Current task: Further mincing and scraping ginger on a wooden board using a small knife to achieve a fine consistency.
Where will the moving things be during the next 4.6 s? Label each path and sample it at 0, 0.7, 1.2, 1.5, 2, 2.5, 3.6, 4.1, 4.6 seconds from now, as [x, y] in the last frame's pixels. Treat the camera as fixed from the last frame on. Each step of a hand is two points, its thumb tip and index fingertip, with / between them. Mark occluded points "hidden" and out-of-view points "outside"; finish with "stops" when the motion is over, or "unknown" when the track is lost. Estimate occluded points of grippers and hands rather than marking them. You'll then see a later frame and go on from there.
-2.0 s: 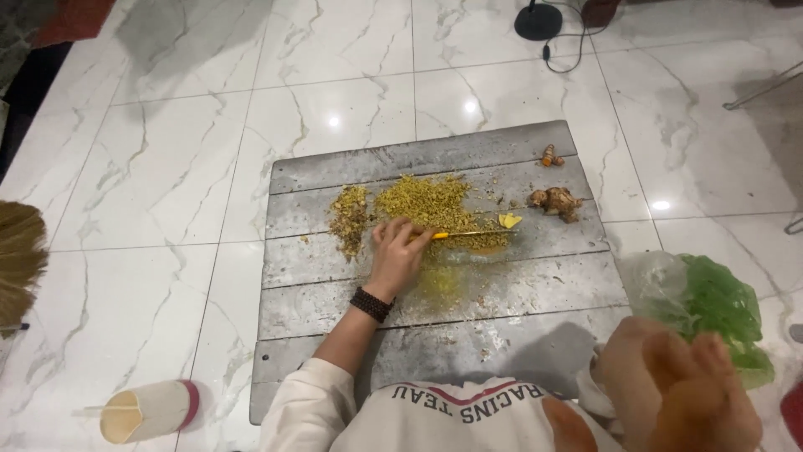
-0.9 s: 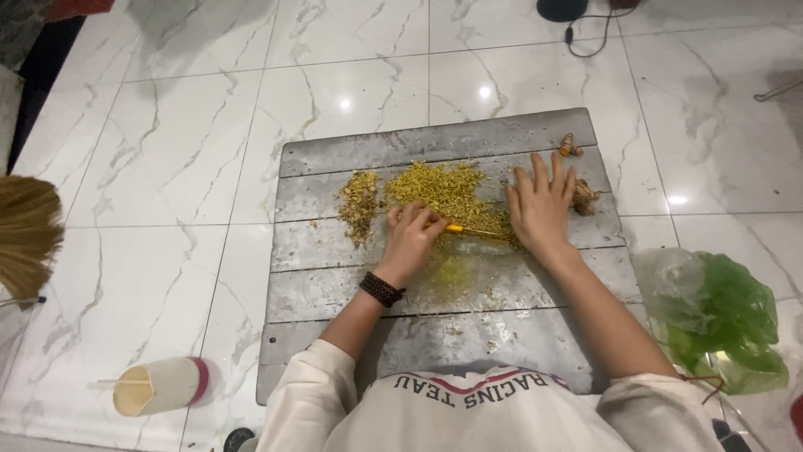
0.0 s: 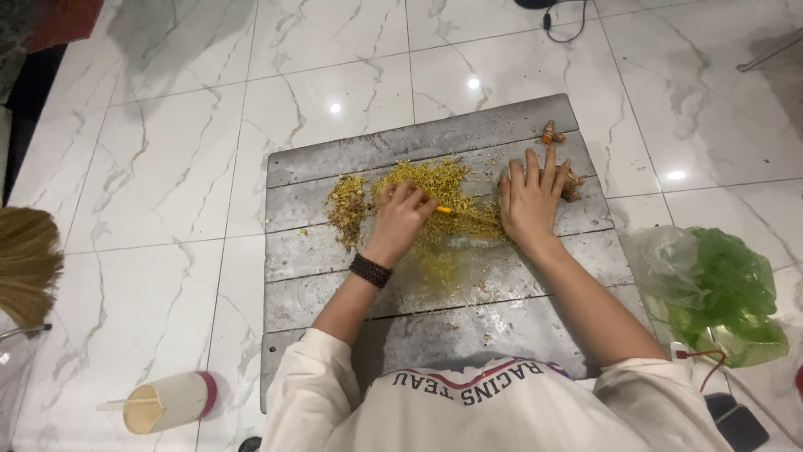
left hand: [428, 202]/[434, 204] [429, 211]/[433, 210] [427, 218]/[433, 217] [425, 218]/[433, 215] [427, 202]/[437, 204] [438, 203]/[447, 204] [440, 200]/[443, 203] [420, 214]/[431, 214] [421, 218]/[429, 214]
right hand: [502, 175]/[511, 161] [502, 172]/[511, 164] [503, 172]/[510, 146] [503, 173]/[511, 147] [506, 175]/[511, 154] [515, 174]/[516, 156] [519, 172]/[518, 156] [505, 183]/[499, 167] [504, 173]/[504, 160]

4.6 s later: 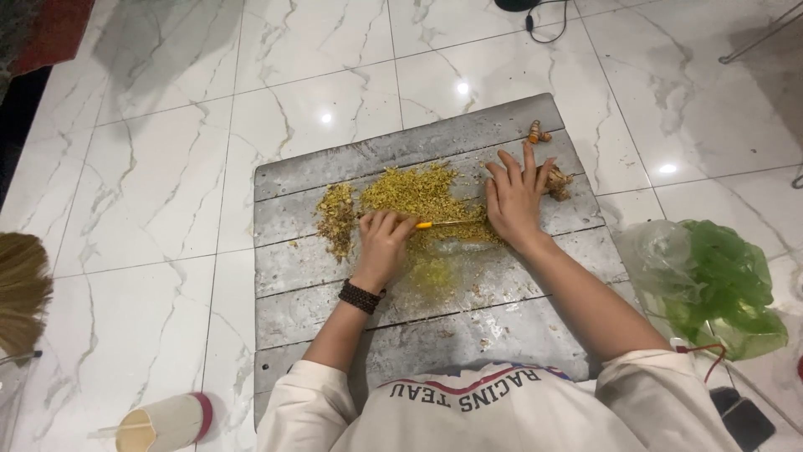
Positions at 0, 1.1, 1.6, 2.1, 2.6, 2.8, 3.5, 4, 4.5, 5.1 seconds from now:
small knife with yellow handle: [434, 225] [378, 242] [412, 237] [383, 239] [406, 243] [392, 239] [390, 237] [463, 262] [416, 243] [389, 228]
left hand: [408, 227]/[416, 223] [355, 257]/[361, 249] [384, 253]/[394, 244] [352, 252]/[363, 244] [373, 254]/[383, 249] [364, 251]/[372, 245] [366, 253]/[372, 244] [437, 279]/[440, 267] [387, 258]/[392, 248] [365, 248]/[368, 236]
right hand: [488, 178]/[487, 165] [438, 246]/[431, 203] [418, 265]/[404, 229] [442, 243]/[435, 210] [449, 246]/[440, 218] [451, 244]/[443, 217] [482, 213]/[473, 194] [544, 192]/[540, 186] [485, 231]/[485, 222] [487, 216]/[487, 209]

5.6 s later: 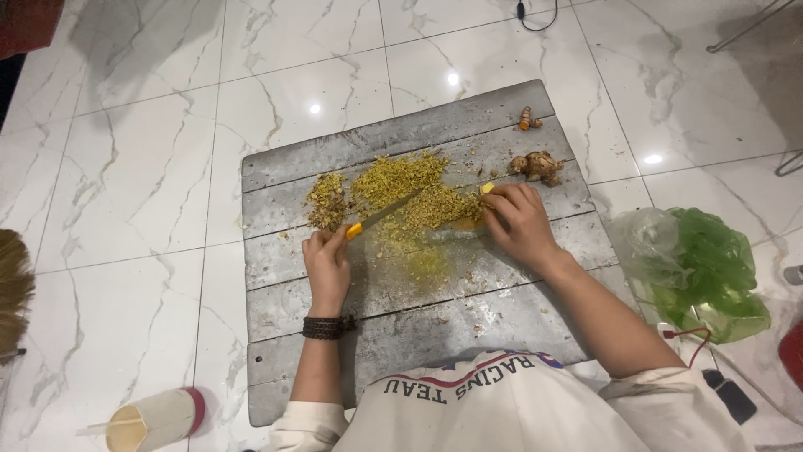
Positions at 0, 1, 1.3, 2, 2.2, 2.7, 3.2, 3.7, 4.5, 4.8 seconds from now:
small knife with yellow handle: [368, 223] [381, 222] [390, 227] [384, 226] [351, 220] [394, 231] [421, 225] [425, 210] [431, 206] [434, 205]
left hand: [342, 242]/[351, 228] [348, 243]/[361, 229] [357, 246]/[370, 231] [351, 245]/[364, 230] [325, 242]/[334, 227] [360, 246]/[377, 231] [385, 229]/[402, 222] [396, 207]/[405, 202] [402, 215]/[412, 202] [405, 205]/[414, 202]
right hand: [484, 208]/[481, 201] [489, 209]/[485, 203] [488, 210]/[486, 204] [487, 213]/[484, 207] [486, 212]/[483, 206] [486, 213]/[484, 206] [476, 223]/[481, 220] [483, 222]/[488, 218] [488, 223]/[494, 220] [490, 221]/[497, 217]

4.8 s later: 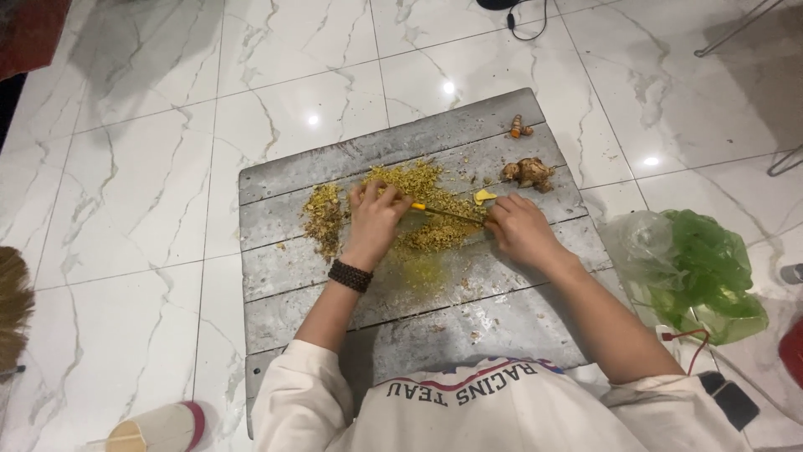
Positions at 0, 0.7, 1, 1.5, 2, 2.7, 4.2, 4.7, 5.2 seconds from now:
small knife with yellow handle: [430, 210] [430, 223] [432, 223] [424, 230] [427, 229] [426, 226] [430, 222] [425, 227] [427, 233]
left hand: [402, 210]/[411, 207] [400, 224]/[410, 221] [399, 230]/[411, 224] [392, 238]/[407, 229] [392, 238]/[409, 226] [400, 232]/[408, 228] [396, 230]/[408, 227] [391, 236]/[404, 229] [400, 241]/[408, 234]
right hand: [487, 225]/[493, 222] [488, 223]/[494, 222] [491, 226]/[495, 225] [461, 239]/[457, 225] [480, 219]/[487, 217] [480, 221]/[490, 224] [484, 222]/[493, 224] [478, 222]/[488, 224] [478, 223]/[488, 225]

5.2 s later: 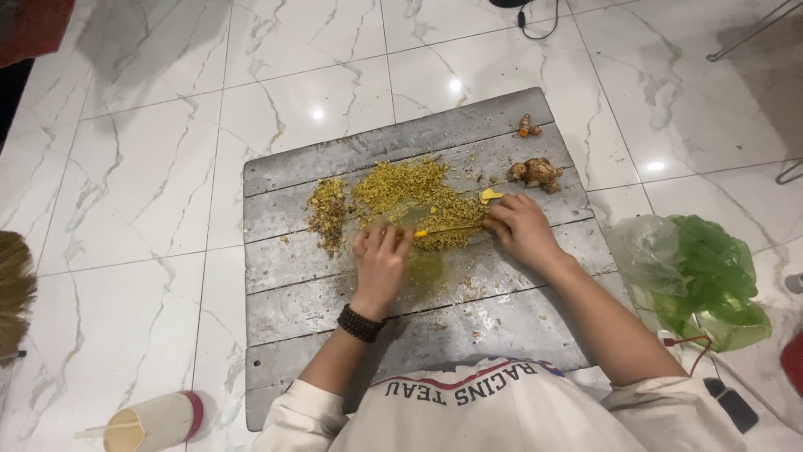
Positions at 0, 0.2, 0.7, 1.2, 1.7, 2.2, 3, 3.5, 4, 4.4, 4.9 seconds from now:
small knife with yellow handle: [432, 232] [433, 231] [439, 251] [432, 231] [434, 221] [434, 223] [441, 214] [473, 195] [434, 207] [402, 220] [436, 221]
triangular yellow ginger slice: [488, 195] [488, 195] [488, 195] [488, 195] [488, 195] [488, 195] [488, 195] [488, 195] [476, 205] stops
small yellow ginger slice: [497, 195] [497, 195] [497, 195] [497, 195] [497, 195] [497, 195] [497, 195] [497, 195] [486, 211] [490, 205] [495, 198]
left hand: [405, 240]/[413, 233] [404, 240]/[412, 235] [408, 266]/[420, 254] [403, 236]/[411, 231] [406, 222]/[414, 221] [408, 221]/[411, 225] [411, 204]/[414, 210] [449, 183]/[448, 183] [409, 199]/[408, 201] [374, 224]/[381, 218] [408, 222]/[412, 222]
right hand: [484, 223]/[494, 226] [486, 225]/[495, 225] [486, 224]/[497, 224] [483, 226]/[496, 226] [485, 223]/[497, 225] [490, 225]/[502, 226] [492, 228]/[505, 229] [523, 221]/[534, 222] [489, 227]/[497, 225] [492, 211]/[485, 199] [487, 220]/[489, 217]

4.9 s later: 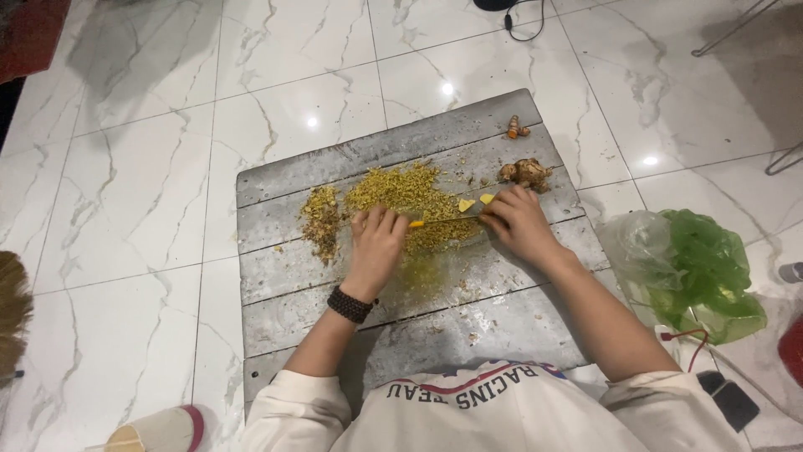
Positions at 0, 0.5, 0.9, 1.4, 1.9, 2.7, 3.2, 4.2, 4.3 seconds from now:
left hand: [400, 225]/[405, 224] [395, 228]/[399, 228] [392, 222]/[398, 223] [397, 217]/[401, 218] [397, 213]/[401, 218] [403, 202]/[409, 204] [399, 211]/[404, 212] [393, 230]/[397, 231] [394, 232]/[396, 236]

